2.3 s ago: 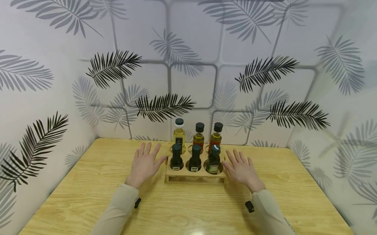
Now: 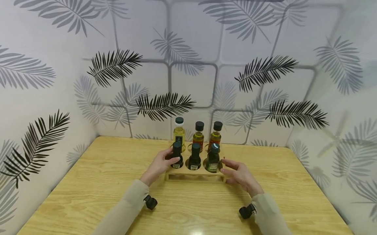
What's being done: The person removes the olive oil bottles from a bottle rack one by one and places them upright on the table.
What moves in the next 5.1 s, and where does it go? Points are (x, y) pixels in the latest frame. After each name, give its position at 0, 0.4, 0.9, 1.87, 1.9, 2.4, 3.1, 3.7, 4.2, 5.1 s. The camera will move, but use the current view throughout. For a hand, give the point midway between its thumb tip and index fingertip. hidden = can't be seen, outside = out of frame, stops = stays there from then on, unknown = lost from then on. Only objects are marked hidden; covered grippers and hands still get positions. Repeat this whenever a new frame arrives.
small dark olive oil bottle with white label: (177, 156) (176, 154) (167, 145) (157, 145) (157, 145) (155, 144) stops
left hand: (181, 149) (180, 146) (170, 136) (162, 137) (162, 137) (160, 137) (157, 136) (158, 135) (154, 135) (169, 144)

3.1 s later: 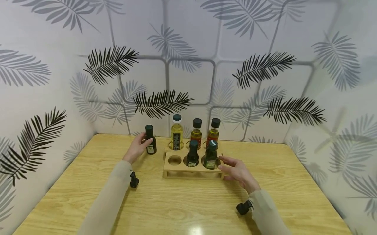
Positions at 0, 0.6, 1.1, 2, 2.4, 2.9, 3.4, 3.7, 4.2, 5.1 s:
left hand: (155, 133) (156, 133) (152, 133) (167, 141) (175, 143) (185, 145) (192, 146) (195, 146) (198, 147) (196, 145)

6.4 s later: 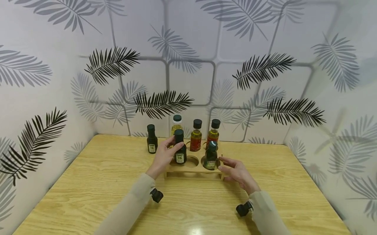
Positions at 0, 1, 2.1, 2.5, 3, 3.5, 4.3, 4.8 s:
small dark olive oil bottle with white label: (180, 148) (161, 146) (142, 147) (140, 146) (139, 143) (138, 141) stops
left hand: (185, 138) (168, 137) (150, 136) (147, 135) (146, 135) (144, 134) stops

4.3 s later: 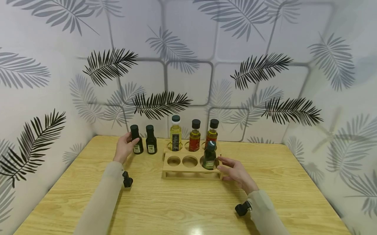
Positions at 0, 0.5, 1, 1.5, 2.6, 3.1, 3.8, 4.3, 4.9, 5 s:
left hand: (142, 133) (142, 132) (139, 132) (148, 137) (174, 144) (184, 146) (194, 147) (202, 148) (210, 149) (211, 149)

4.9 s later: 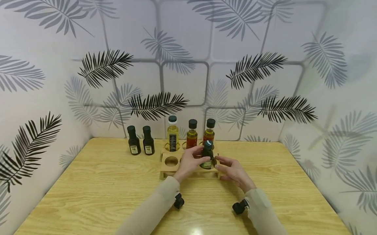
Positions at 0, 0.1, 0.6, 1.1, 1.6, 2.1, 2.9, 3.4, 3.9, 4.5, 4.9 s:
dark green olive oil bottle with green label and blue-white cap: (207, 155) (207, 155) (207, 156) (207, 156) (206, 153) (200, 149) (186, 149) (175, 147) (165, 147) (153, 145) (144, 148)
left hand: (208, 149) (208, 149) (208, 149) (208, 149) (206, 143) (201, 139) (186, 139) (177, 138) (166, 137) (155, 137) (146, 139)

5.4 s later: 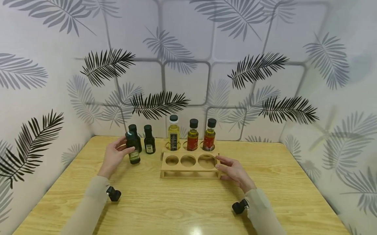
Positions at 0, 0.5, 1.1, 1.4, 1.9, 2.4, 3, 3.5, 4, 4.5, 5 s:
dark green olive oil bottle with green label and blue-white cap: (133, 148) (122, 149) (116, 143) (117, 142) (117, 141) stops
left hand: (136, 139) (126, 140) (120, 135) (121, 132) (121, 131) (120, 130) (117, 132) (129, 133) (143, 135) (158, 136) (169, 134)

